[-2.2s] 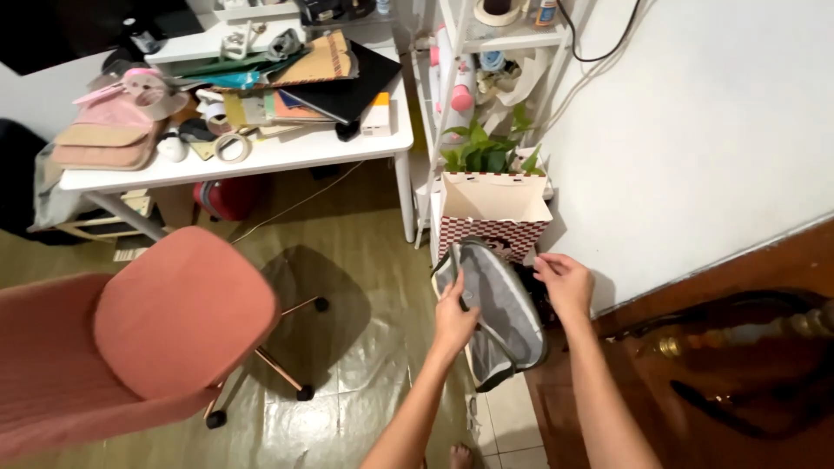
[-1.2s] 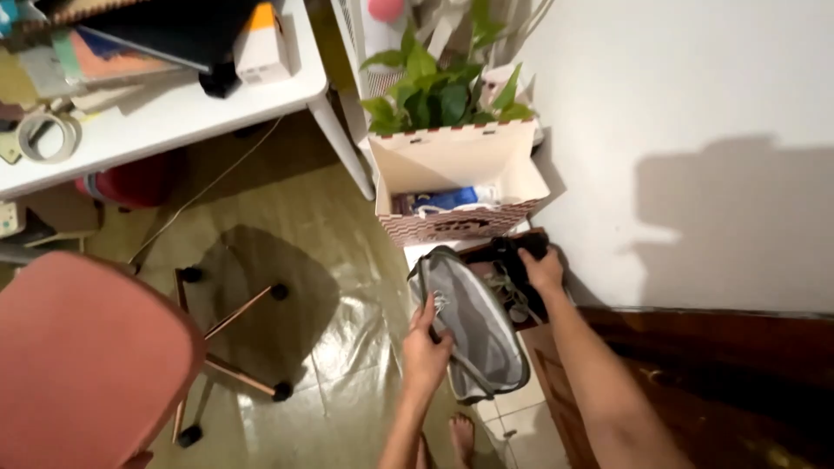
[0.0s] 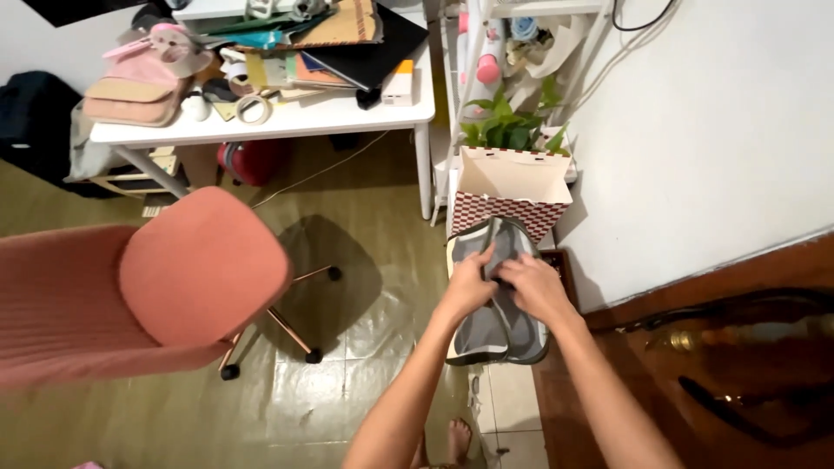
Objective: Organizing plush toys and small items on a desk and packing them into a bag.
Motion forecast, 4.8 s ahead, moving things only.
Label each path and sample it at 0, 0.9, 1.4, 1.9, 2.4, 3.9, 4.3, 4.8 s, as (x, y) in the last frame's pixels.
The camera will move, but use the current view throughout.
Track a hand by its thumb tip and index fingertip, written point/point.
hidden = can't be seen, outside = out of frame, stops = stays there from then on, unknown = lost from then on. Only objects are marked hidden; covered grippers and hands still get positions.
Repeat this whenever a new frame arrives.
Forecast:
green and gray mesh zip pouch: (496, 294) (487, 288) (484, 275) (487, 267) (486, 270) (470, 287) (471, 267) (477, 263)
black power adapter with bundled cord: (536, 257) (478, 274) (476, 263) (479, 258) (479, 261) (465, 275) (467, 260) (471, 257)
small black charger with cable: hidden (537, 256) (537, 256) (532, 255) (547, 253) (478, 307) (473, 284) (474, 283)
left hand: (490, 284)/(491, 240) (469, 282)/(462, 244) (465, 277)/(460, 247) (470, 274)/(464, 247) (469, 277)/(461, 250) (460, 285)/(451, 250) stops
right hand: (514, 293)/(497, 276) (556, 253)/(554, 247) (546, 259)/(553, 253) (519, 254)/(546, 246) (532, 249)/(553, 246) (549, 268)/(549, 255) (536, 277)/(540, 266) (533, 282)/(532, 273)

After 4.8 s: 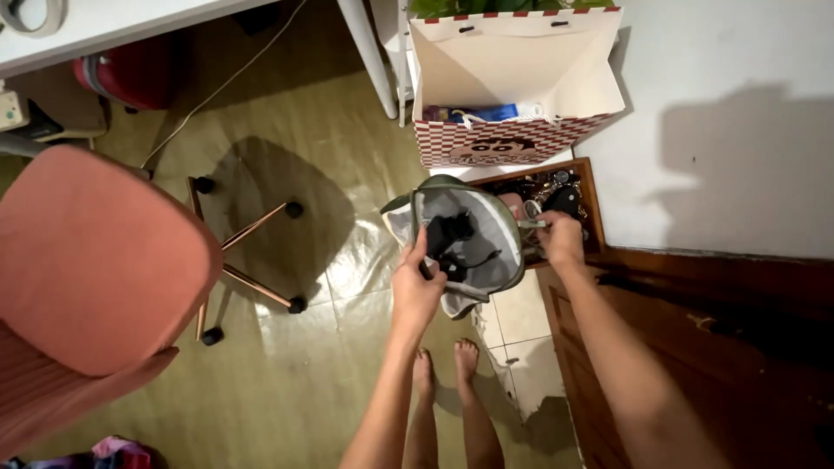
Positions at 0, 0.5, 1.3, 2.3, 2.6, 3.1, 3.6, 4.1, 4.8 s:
green and gray mesh zip pouch: (459, 242) (467, 265) (459, 295) (460, 224) (465, 219) (466, 227) (464, 234) (473, 251) (438, 259)
black power adapter with bundled cord: (450, 231) (458, 249) hidden (459, 212) (465, 208) (465, 213) (461, 223) (469, 238) hidden
small black charger with cable: (459, 268) (473, 284) hidden (460, 245) (464, 242) (464, 248) (468, 257) (486, 274) hidden
coiled white cable: (530, 219) (552, 206) (483, 259) (431, 211) (437, 206) (440, 212) hidden hidden hidden
black oval case: (563, 202) hidden hidden (534, 202) (545, 191) (545, 191) (598, 208) (606, 194) (434, 256)
left hand: (438, 274)/(420, 225) (451, 285)/(432, 231) (449, 307)/(417, 232) (444, 248)/(426, 210) (445, 248)/(431, 206) (450, 250)/(438, 210) (449, 260)/(436, 214) (455, 271)/(440, 223) (420, 279)/(404, 229)
right hand: (540, 230)/(539, 216) (566, 208)/(572, 198) (525, 281)/(533, 261) (525, 224)/(555, 187) (524, 220)/(544, 175) (530, 203)/(559, 176) (572, 218)/(649, 185) (593, 214)/(670, 123) (534, 197)/(530, 186)

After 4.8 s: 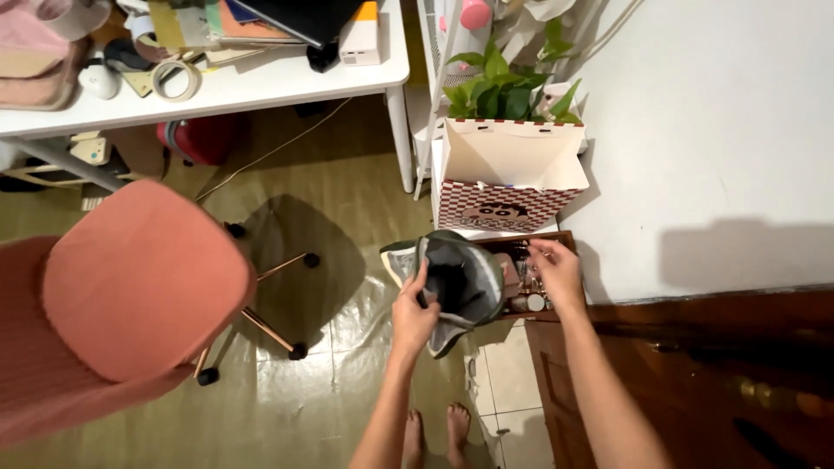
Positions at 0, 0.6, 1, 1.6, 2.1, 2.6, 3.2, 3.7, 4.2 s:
green and gray mesh zip pouch: (450, 287) (447, 274) (441, 276) (448, 289) (348, 294) (243, 185) (141, 14) outside outside
black oval case: (447, 283) (443, 276) (439, 277) (447, 280) (337, 238) (194, 184) hidden hidden outside
pink case with rainbow print: (507, 271) (501, 268) (497, 270) (480, 248) (354, 250) (215, 154) (125, 6) outside outside
left hand: (433, 302)/(425, 258) (426, 292)/(419, 257) (425, 290)/(419, 257) (428, 294)/(419, 242) (323, 278)/(292, 217) (163, 173)/(128, 116) outside outside outside
right hand: (532, 250)/(529, 242) (510, 274)/(515, 259) (492, 276)/(516, 252) (473, 272)/(496, 229) (332, 218)/(324, 175) (300, 154)/(322, 158) outside outside outside

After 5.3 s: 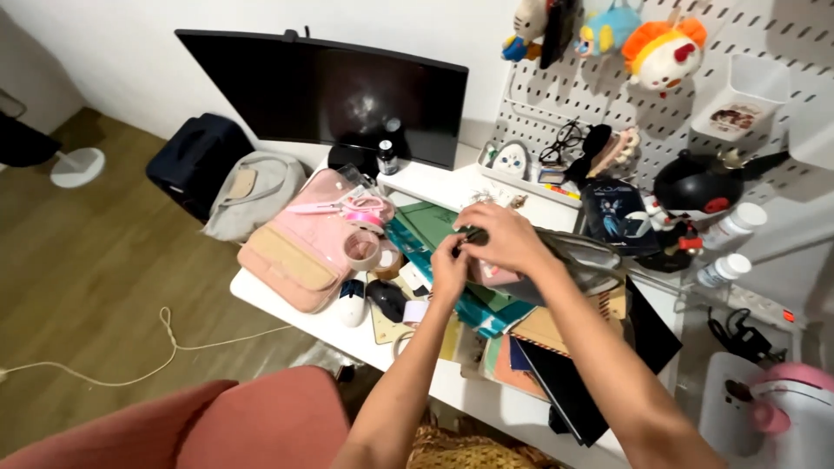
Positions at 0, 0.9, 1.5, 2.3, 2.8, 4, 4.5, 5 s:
green and gray mesh zip pouch: (537, 263) (532, 263) (525, 265) (519, 266) (521, 266) (511, 263) (493, 257) (502, 262)
pink case with rainbow print: (496, 272) (494, 282) (498, 269) (502, 268) (517, 268) (479, 264) (460, 262) (469, 262)
left hand: (468, 247)/(463, 237) (465, 259)/(443, 247) (455, 248)/(454, 241) (493, 232)/(495, 226) (520, 238)/(517, 236) (564, 247)/(561, 239) (531, 229)/(525, 224) (549, 250)/(549, 239)
right hand: (467, 245)/(460, 222) (459, 264)/(443, 259) (509, 218)/(511, 218) (525, 229)/(536, 235) (541, 236)/(551, 243) (586, 241)/(587, 240) (568, 270)/(569, 260) (588, 271)/(588, 266)

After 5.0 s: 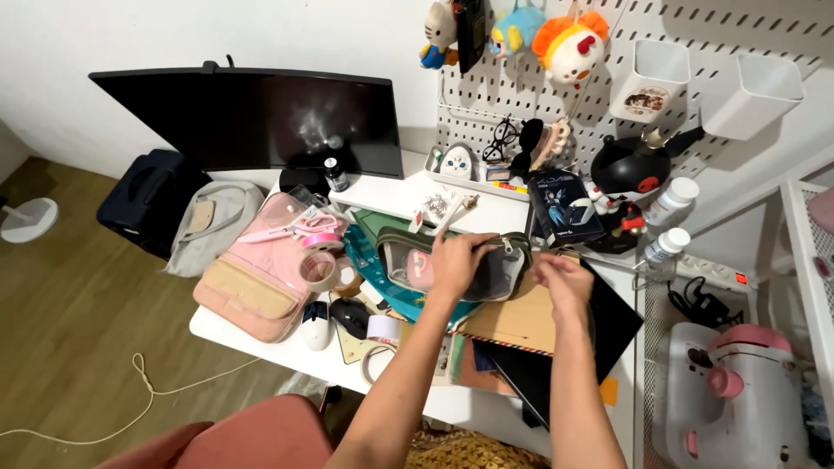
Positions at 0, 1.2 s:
green and gray mesh zip pouch: (452, 264) (457, 246)
pink case with rainbow print: (420, 268) (463, 278)
left hand: (495, 247)/(495, 236) (398, 202)/(405, 197)
right hand: (540, 261)/(541, 256) (500, 244)/(492, 243)

